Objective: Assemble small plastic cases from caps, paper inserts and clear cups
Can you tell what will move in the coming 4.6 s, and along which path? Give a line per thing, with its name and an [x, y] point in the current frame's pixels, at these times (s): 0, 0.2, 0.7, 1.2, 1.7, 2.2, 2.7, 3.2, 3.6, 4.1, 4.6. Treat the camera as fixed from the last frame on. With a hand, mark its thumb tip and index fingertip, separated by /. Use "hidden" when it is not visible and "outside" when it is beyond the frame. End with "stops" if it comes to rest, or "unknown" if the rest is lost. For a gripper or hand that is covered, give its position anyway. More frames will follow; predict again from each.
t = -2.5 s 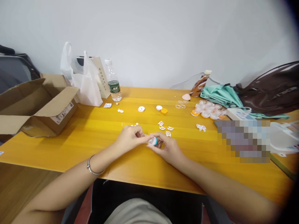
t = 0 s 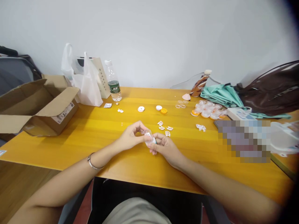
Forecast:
left hand: [150, 138]/[147, 132] [147, 134]/[153, 129] [150, 135]/[153, 127] [149, 135]/[155, 129] [152, 140]/[147, 131] [150, 136]/[149, 130] [147, 132]/[156, 128] [148, 137]/[157, 129] [146, 133]/[152, 121] [147, 134]/[152, 121] [147, 136]/[154, 121]

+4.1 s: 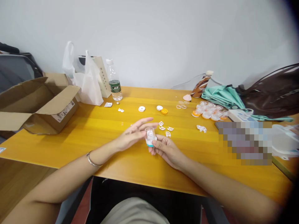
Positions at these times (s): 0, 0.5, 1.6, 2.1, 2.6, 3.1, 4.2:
left hand: [148, 135]/[153, 121] [147, 136]/[154, 121] [148, 137]/[154, 120] [148, 137]/[152, 121] [146, 130]/[152, 120] [146, 133]/[152, 120] [150, 142]/[157, 135]

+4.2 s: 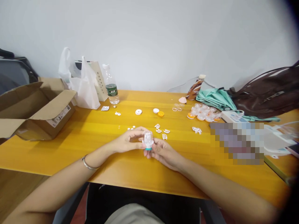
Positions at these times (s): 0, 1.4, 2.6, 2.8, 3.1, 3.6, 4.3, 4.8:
clear plastic case with teal cap: [148, 141] [148, 138] [185, 115] [188, 113] stops
white plastic disc with centre hole: [138, 111] [138, 111] [138, 111] [138, 111] [138, 111] [138, 111] [138, 111] [144, 137]
left hand: [146, 146]/[153, 138] [149, 143]/[154, 137] [145, 143]/[151, 137] [139, 134]/[144, 126] [113, 109]/[116, 106] [127, 120]/[129, 121] [142, 113]/[139, 111] [144, 143]/[146, 135]
right hand: [153, 145]/[146, 147] [151, 140]/[146, 138] unknown

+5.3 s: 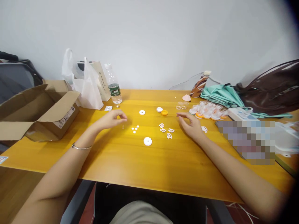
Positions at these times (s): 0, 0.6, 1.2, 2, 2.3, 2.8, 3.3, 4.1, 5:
left hand: [127, 122]/[127, 121] [124, 126]/[123, 127] [147, 139]/[147, 141] [146, 141]/[147, 142] [146, 141]/[147, 142] [147, 140]/[149, 142] [147, 142]/[149, 141] [143, 147]/[150, 140] [141, 148]/[150, 143]
right hand: [179, 118]/[176, 115] [158, 135]/[155, 137] [150, 146]/[148, 137] [150, 147]/[149, 137] [149, 147]/[148, 137] [150, 147]/[149, 137] [150, 147]/[149, 138] [151, 145]/[149, 140] [152, 145]/[147, 144]

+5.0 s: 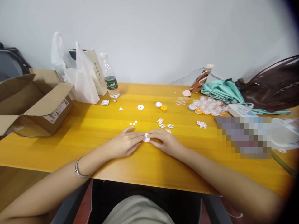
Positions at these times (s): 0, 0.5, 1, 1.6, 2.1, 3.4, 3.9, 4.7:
left hand: [139, 144]/[149, 139] [140, 146]/[148, 141] [133, 127]/[133, 126] [136, 133]/[138, 133] [142, 141]/[145, 141] [144, 140]/[147, 141] [142, 140]/[147, 142] [140, 145]/[143, 145]
right hand: [150, 141]/[145, 139] [150, 142]/[146, 142] [149, 143]/[146, 135] [148, 145]/[145, 136] stops

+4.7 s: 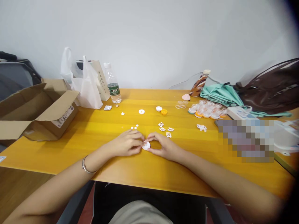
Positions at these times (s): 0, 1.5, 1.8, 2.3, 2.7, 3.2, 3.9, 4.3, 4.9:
white plastic disc with centre hole: [146, 146] [149, 146] [148, 147] [148, 146] [148, 146] [147, 142] [149, 143] [149, 141] [151, 139]
left hand: [141, 148]/[145, 148] [143, 149]/[147, 148] [143, 147]/[148, 148] [141, 148]/[147, 150] [143, 150]/[147, 147] [145, 146]/[148, 141] [147, 144]/[145, 144] [147, 143]/[147, 143] [148, 147]/[150, 143]
right hand: [149, 149]/[147, 140] [150, 149]/[147, 139] [150, 150]/[147, 140] [150, 148]/[147, 140] [151, 148]/[146, 141] [150, 146]/[150, 135] [148, 141]/[149, 137] [149, 139]/[152, 134] [152, 136]/[155, 132]

